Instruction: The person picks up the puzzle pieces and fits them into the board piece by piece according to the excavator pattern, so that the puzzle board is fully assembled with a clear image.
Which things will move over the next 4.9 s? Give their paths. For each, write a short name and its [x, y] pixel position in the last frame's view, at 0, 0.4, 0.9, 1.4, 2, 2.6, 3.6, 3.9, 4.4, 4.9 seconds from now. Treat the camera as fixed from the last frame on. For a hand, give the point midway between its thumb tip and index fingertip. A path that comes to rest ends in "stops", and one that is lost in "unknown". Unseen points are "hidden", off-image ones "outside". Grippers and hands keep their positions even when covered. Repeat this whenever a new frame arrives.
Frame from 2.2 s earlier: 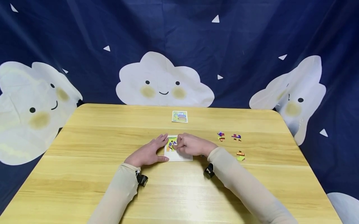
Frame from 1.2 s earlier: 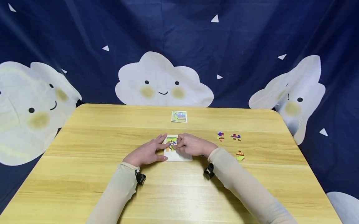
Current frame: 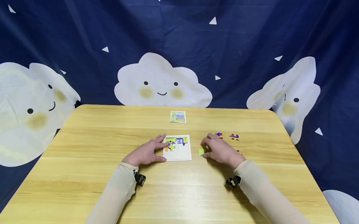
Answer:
green and blue corner puzzle piece: [202, 152] [202, 152] [202, 153] [190, 151] [179, 152] [171, 152] stops
right hand: [201, 152] [200, 152] [200, 152] [190, 148] [179, 149] [171, 151] [170, 154] [170, 150] [171, 155] [170, 155]

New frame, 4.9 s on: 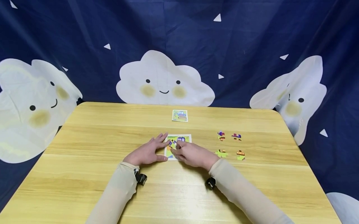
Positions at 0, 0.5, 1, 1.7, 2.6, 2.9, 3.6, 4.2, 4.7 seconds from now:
right hand: [172, 154] [172, 155] [172, 157] [173, 158] [218, 134] [220, 133] [221, 135] [223, 132] [217, 133]

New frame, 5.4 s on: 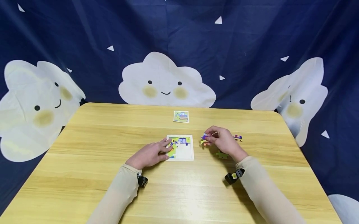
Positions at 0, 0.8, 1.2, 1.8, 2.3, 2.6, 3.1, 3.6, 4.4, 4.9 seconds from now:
purple, green and red center puzzle piece: [205, 139] [186, 146] [180, 147] stops
right hand: [205, 137] [186, 143] [180, 145] [180, 146] [181, 145] [179, 145] [179, 149] [178, 149] [180, 154] [180, 154]

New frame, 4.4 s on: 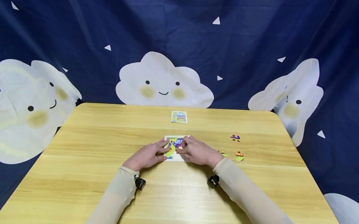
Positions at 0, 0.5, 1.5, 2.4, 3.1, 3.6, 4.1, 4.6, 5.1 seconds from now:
lime green edge puzzle piece: [223, 154] [223, 154] [218, 154] [220, 154] [217, 155] [206, 154] [192, 151] [180, 154] [177, 155]
right hand: [178, 154] [178, 154] [217, 153] [221, 156] [220, 154] [208, 153] [192, 150] [181, 153] [178, 152]

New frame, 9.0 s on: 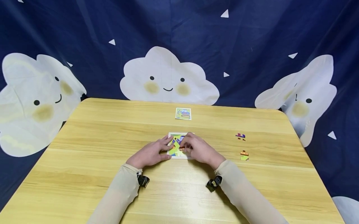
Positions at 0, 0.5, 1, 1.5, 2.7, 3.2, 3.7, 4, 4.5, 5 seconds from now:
right hand: [181, 150] [183, 150] [181, 150] [181, 150] [181, 149] [180, 149] [181, 150] [182, 151] [184, 150] [213, 136]

